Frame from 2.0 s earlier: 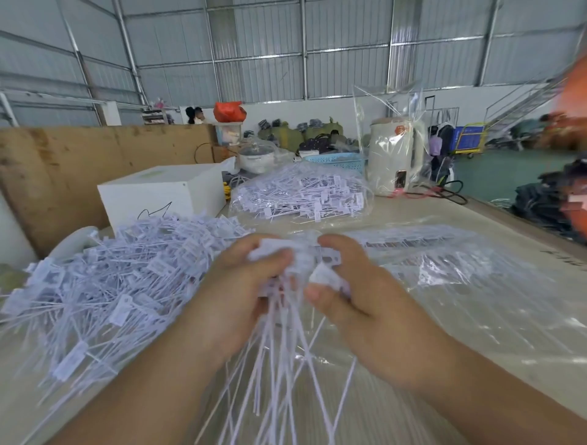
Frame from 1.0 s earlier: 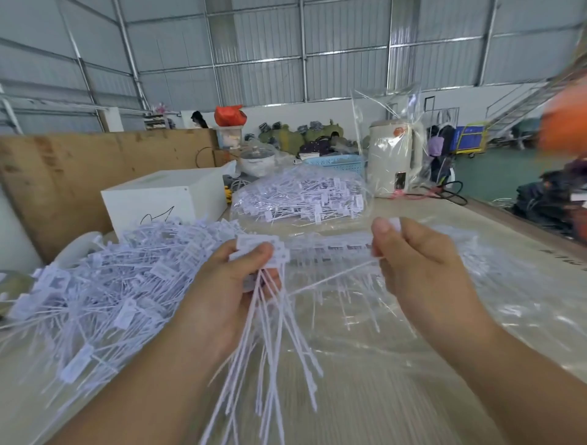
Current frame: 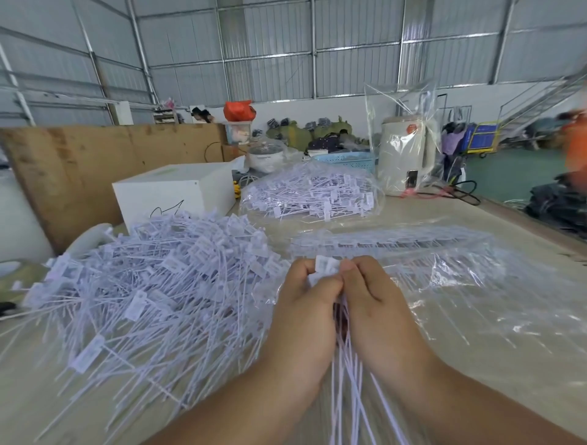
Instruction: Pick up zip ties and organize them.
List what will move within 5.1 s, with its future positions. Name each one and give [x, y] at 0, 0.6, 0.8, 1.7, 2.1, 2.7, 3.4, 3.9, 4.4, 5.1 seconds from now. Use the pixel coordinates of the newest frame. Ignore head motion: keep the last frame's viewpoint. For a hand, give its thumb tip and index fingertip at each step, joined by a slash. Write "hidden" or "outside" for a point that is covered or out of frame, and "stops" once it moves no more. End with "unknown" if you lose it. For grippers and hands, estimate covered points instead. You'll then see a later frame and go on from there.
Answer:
bunch of white zip ties: [338, 307] [358, 303] [369, 297] [247, 249] [258, 261] hidden hidden hidden hidden hidden
clear plastic bag of zip tie strips: [433, 275] [433, 275] [433, 275] [435, 277] [432, 275] [433, 273] [431, 269] [425, 263] [420, 266] [438, 267]
left hand: [341, 278]/[344, 272] [395, 276]/[344, 222] [406, 281]/[339, 219] [244, 250]/[246, 255] [270, 265]/[266, 245] [289, 274]/[284, 286] [299, 245]/[270, 287] [332, 302]/[305, 312] [356, 319]/[356, 302] [336, 305]/[338, 256]
right hand: [344, 261]/[335, 284] [350, 258]/[325, 286] [366, 245]/[333, 269] [330, 309]/[348, 334] [329, 321]/[336, 321] [334, 320]/[353, 342] [328, 295]/[344, 310] [341, 296]/[341, 292] [348, 294]/[345, 280] [358, 290]/[336, 284]

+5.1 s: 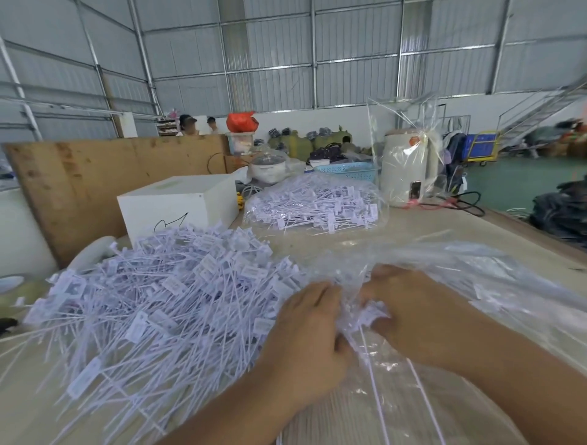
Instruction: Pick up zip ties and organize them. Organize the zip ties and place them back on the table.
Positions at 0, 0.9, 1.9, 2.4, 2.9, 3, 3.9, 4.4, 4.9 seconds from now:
clear plastic bag of zip tie strips: [449, 286] [486, 290] [462, 287] stops
set of white tagged zip ties: [390, 326] [404, 311] [388, 323] [374, 337] [346, 328] [345, 330] [341, 304] [348, 321] [350, 322]
left hand: [345, 324]/[346, 273] [377, 332]/[370, 292] [333, 301]/[314, 309] [349, 296]/[341, 323] [332, 272]/[343, 332] [328, 268]/[347, 336] [323, 264]/[322, 278] [335, 263]/[348, 286] [333, 280]/[335, 295]
right hand: [368, 309]/[345, 302] [378, 301]/[358, 276] [348, 321]/[386, 331] [336, 315]/[354, 342] [332, 284]/[318, 261] [337, 284]/[320, 261] [335, 261]/[366, 301] [329, 313]/[346, 215] [341, 321]/[383, 347]

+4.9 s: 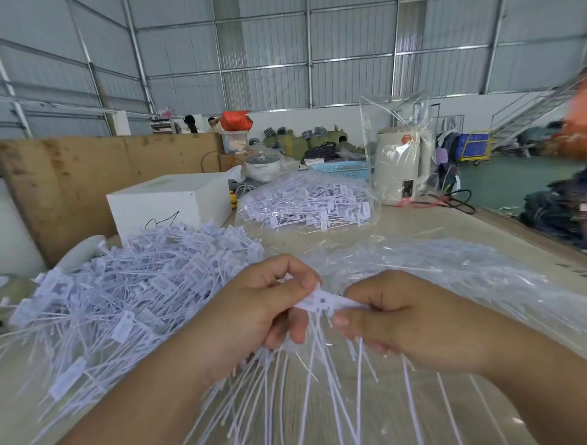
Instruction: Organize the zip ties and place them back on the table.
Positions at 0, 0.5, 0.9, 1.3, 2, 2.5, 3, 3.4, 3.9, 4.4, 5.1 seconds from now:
set of white tagged zip ties: [335, 317] [322, 287] [335, 318] [330, 312] [339, 324] [331, 309] [328, 287] [305, 290] [335, 317] [325, 310] [327, 306]
left hand: [318, 276]/[320, 290] [291, 254]/[299, 253] [321, 279]/[351, 291] [317, 284]/[324, 285] [336, 294]/[340, 295] [319, 282]/[326, 275] [300, 255]/[297, 259] [286, 254]/[284, 254] [345, 303]/[338, 295] [322, 288]/[314, 281] [332, 281]/[319, 276]
right hand: [326, 316]/[367, 341] [319, 253]/[326, 288] [319, 299]/[315, 248] [327, 317]/[356, 334] [312, 329]/[305, 270] [327, 302]/[352, 315] [318, 261]/[344, 290] [368, 242]/[365, 248] [315, 315]/[311, 264] [342, 309]/[390, 321] [328, 303]/[325, 283]

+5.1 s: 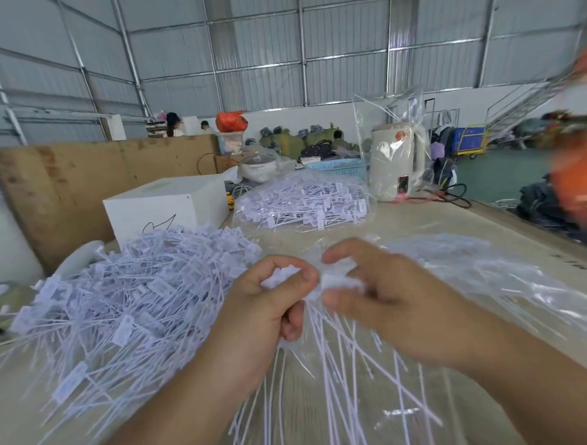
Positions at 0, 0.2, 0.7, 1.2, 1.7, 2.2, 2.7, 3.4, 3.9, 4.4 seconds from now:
set of white tagged zip ties: [321, 303] [329, 310] [320, 313] [312, 306] [291, 282] [311, 315] [304, 295] [306, 317] [307, 313] [295, 295]
left hand: [326, 278]/[314, 275] [320, 280]/[325, 281] [330, 295]/[329, 266] [326, 288]/[316, 268] [283, 257]/[284, 243] [335, 294]/[328, 277] [317, 275]/[307, 261] [325, 283]/[315, 276] [339, 300]/[309, 270] [295, 264]/[288, 252]
right hand: [322, 301]/[319, 281] [313, 312]/[308, 303] [306, 311]/[306, 297] [315, 312]/[337, 308] [342, 240]/[357, 267] [314, 323]/[303, 255] [331, 280]/[373, 301] [309, 306]/[303, 251] [315, 306]/[316, 270] [351, 231]/[370, 273]

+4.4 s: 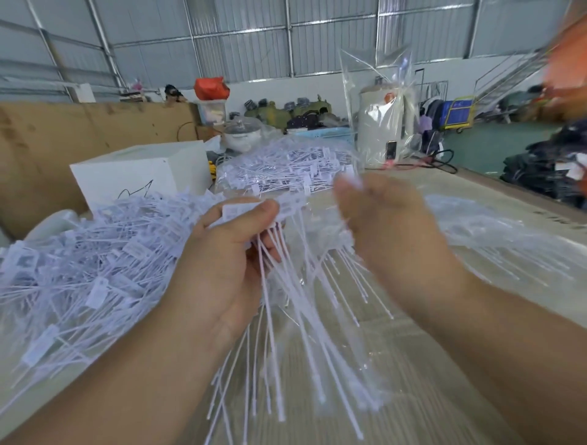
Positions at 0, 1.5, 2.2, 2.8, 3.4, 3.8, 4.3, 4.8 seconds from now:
clear plastic bag of zip tie strips: [445, 234] [445, 234] [417, 231] [414, 223] [410, 222] [409, 221] [412, 222] [417, 225]
set of white tagged zip ties: [280, 243] [315, 237] [225, 239] hidden hidden hidden hidden hidden
left hand: [279, 209]/[271, 200] [353, 242]/[332, 243] [229, 235]/[195, 212] [328, 274]/[332, 257] [275, 261]/[298, 237] [267, 257]/[292, 219] [276, 264]/[303, 217] [289, 270]/[315, 225]
right hand: [338, 173]/[359, 215] [296, 269]/[277, 275] [309, 278]/[309, 281] [320, 277]/[332, 294] [318, 274]/[311, 258] [322, 254]/[313, 246] [322, 283]/[302, 252] [329, 264]/[311, 248]

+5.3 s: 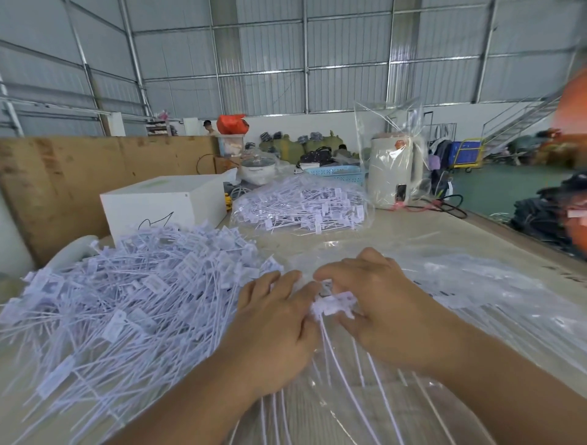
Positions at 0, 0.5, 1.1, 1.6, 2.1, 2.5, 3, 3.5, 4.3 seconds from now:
clear plastic bag of zip tie strips: [436, 286] [437, 292] [459, 293] stops
strip of white tagged zip ties: [376, 317] [367, 302] [360, 312] [350, 269] [356, 290] [330, 295] [332, 292] [317, 263] [324, 263]
left hand: [310, 309]/[322, 272] [299, 292]/[317, 290] [307, 281]/[322, 280] [289, 267]/[303, 273] [339, 288]/[312, 256] [278, 252]/[271, 237] [305, 262]/[293, 258] [235, 216]/[232, 222] [238, 226]/[251, 242]
right hand: [338, 306]/[304, 282] [324, 294]/[308, 280] [357, 313]/[353, 317] [347, 263]/[343, 265] [325, 293]/[315, 289] [339, 333]/[375, 329] [315, 311]/[355, 317] [341, 288]/[373, 300] [345, 272]/[378, 281]

